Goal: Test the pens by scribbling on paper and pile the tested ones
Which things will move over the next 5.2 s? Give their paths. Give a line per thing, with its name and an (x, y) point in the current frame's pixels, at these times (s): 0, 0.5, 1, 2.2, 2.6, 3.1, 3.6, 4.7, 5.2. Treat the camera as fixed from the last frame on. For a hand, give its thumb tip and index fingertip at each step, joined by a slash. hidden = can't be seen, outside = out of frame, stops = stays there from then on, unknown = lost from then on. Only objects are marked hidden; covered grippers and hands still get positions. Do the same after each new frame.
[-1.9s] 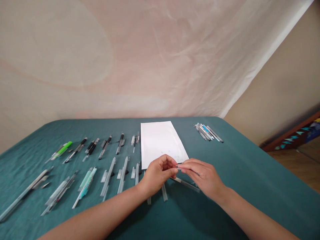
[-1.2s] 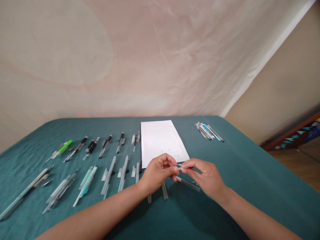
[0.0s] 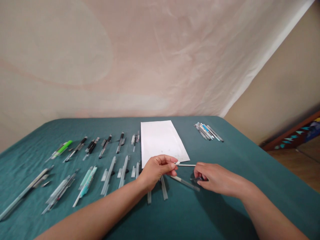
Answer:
clear pen barrel with white grip: (185, 183) (185, 183) (185, 183) (185, 183) (185, 183) (185, 182) (183, 161) (164, 149) (163, 150)
thin white pen refill: (186, 165) (186, 165) (186, 165) (186, 165) (186, 165) (186, 165) (186, 165) (187, 157) (180, 157)
clear pen top with clip: (195, 179) (187, 162) (180, 159) (180, 165) (179, 166) (197, 172) (197, 175) stops
left hand: (176, 164)/(177, 162) (174, 160)/(176, 156) (174, 160)/(171, 160) (177, 164)/(176, 166) (178, 168)/(177, 165) (174, 180)/(175, 177) (172, 163)/(172, 162) (152, 141)/(150, 142) (153, 142)/(152, 143)
right hand: (202, 181)/(199, 181) (191, 168)/(188, 165) (184, 164)/(182, 161) (181, 169)/(181, 166) (180, 169)/(180, 165) (201, 173)/(199, 172) (197, 165)/(198, 166) (198, 157)/(198, 159) (194, 158)/(195, 159)

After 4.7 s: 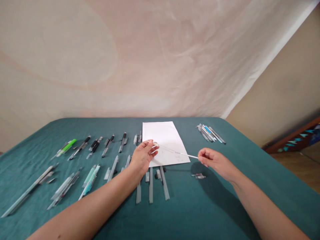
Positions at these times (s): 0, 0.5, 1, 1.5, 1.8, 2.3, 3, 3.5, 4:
clear pen barrel with white grip: (166, 149) (165, 150) (173, 156) (168, 151) (168, 152) (170, 153) (171, 154) stops
thin white pen refill: (189, 156) (184, 156) (178, 160) hidden hidden hidden hidden hidden hidden
clear pen top with clip: (198, 175) (198, 175) (198, 175) (198, 175) (196, 176) (186, 163) stops
left hand: (154, 141)/(153, 142) (156, 142)/(155, 143) (165, 149)/(164, 148) (160, 146)/(160, 144) (160, 147)/(160, 145) (162, 147)/(162, 146) (163, 148)/(163, 147) (163, 148)/(162, 147) (166, 151)/(165, 150)
right hand: (199, 158)/(200, 159) (196, 158)/(196, 160) (187, 165)/(188, 164) (202, 173)/(200, 168) (202, 179)/(198, 177) (187, 165)/(187, 164) (187, 165)/(187, 162) (188, 163)/(188, 160) (186, 164)/(186, 159)

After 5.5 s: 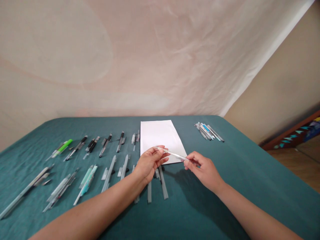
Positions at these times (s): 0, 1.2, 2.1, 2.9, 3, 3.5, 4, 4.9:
clear pen top with clip: (186, 159) (180, 165) (178, 166) (176, 166) (177, 164) (179, 162) stops
left hand: (164, 151)/(164, 148) (164, 150)/(164, 149) (167, 151)/(166, 152) (169, 152)/(171, 152) (169, 153)/(170, 153) (170, 155)/(169, 155) (167, 152)/(167, 152) (168, 152)/(168, 154)
right hand: (186, 162)/(187, 164) (181, 169)/(183, 171) (180, 169)/(182, 173) (178, 169)/(180, 176) (178, 169)/(180, 173) (183, 166)/(182, 167) (182, 166)/(180, 158) (182, 166)/(181, 166)

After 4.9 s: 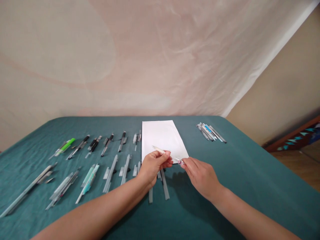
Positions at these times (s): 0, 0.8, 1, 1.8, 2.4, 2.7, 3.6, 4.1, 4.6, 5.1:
clear pen barrel with white grip: (168, 155) (169, 155) (170, 156) (175, 166) (174, 168) (173, 170) (174, 167) (175, 166) (203, 148) (202, 147)
left hand: (170, 153)/(170, 155) (171, 154)/(170, 154) (171, 153)/(171, 155) (177, 166)/(181, 169) (177, 163)/(181, 167) (179, 166)/(179, 170) (176, 166)/(179, 169) (179, 168)/(178, 171) (175, 170)/(175, 168) (176, 176)/(175, 169)
right hand: (184, 167)/(183, 167) (185, 165)/(184, 161) (185, 166)/(184, 165) (191, 155)/(186, 156) (178, 148)/(173, 150) (177, 149)/(172, 152) (181, 147)/(176, 149) (181, 146)/(176, 148) (205, 132)/(208, 137) (206, 132)/(206, 134)

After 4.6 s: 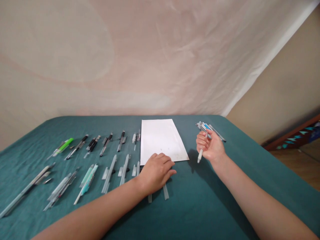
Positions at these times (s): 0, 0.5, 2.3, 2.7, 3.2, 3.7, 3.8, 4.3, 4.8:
clear pen barrel with white grip: (202, 147) (202, 147) (199, 137) (196, 149) stops
left hand: (175, 171)/(175, 168) (176, 176)/(175, 169) (182, 204)/(182, 193) (186, 188)/(179, 166) (184, 185)/(179, 165) (184, 183)/(178, 162) (184, 183)/(179, 162) unknown
right hand: (205, 131)/(207, 136) (206, 131)/(206, 134) (194, 136)/(192, 136) (185, 150)/(183, 150) (186, 153)/(185, 154) stops

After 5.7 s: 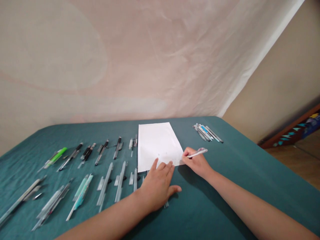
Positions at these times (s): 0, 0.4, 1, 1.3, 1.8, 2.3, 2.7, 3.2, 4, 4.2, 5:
clear pen barrel with white grip: (195, 154) (197, 154) (195, 154) (195, 154) (195, 154) (195, 154) (195, 153) (195, 153) (174, 172) (173, 159) (170, 165)
right hand: (185, 158)/(185, 160) (185, 155)/(185, 158) (185, 158)/(185, 160) (185, 159)/(185, 160) (185, 159)/(185, 161) (185, 159)/(185, 161) (186, 157)/(186, 159) (186, 157)/(186, 160) (182, 162)/(178, 161) (179, 167)/(182, 170) (175, 177)/(190, 180)

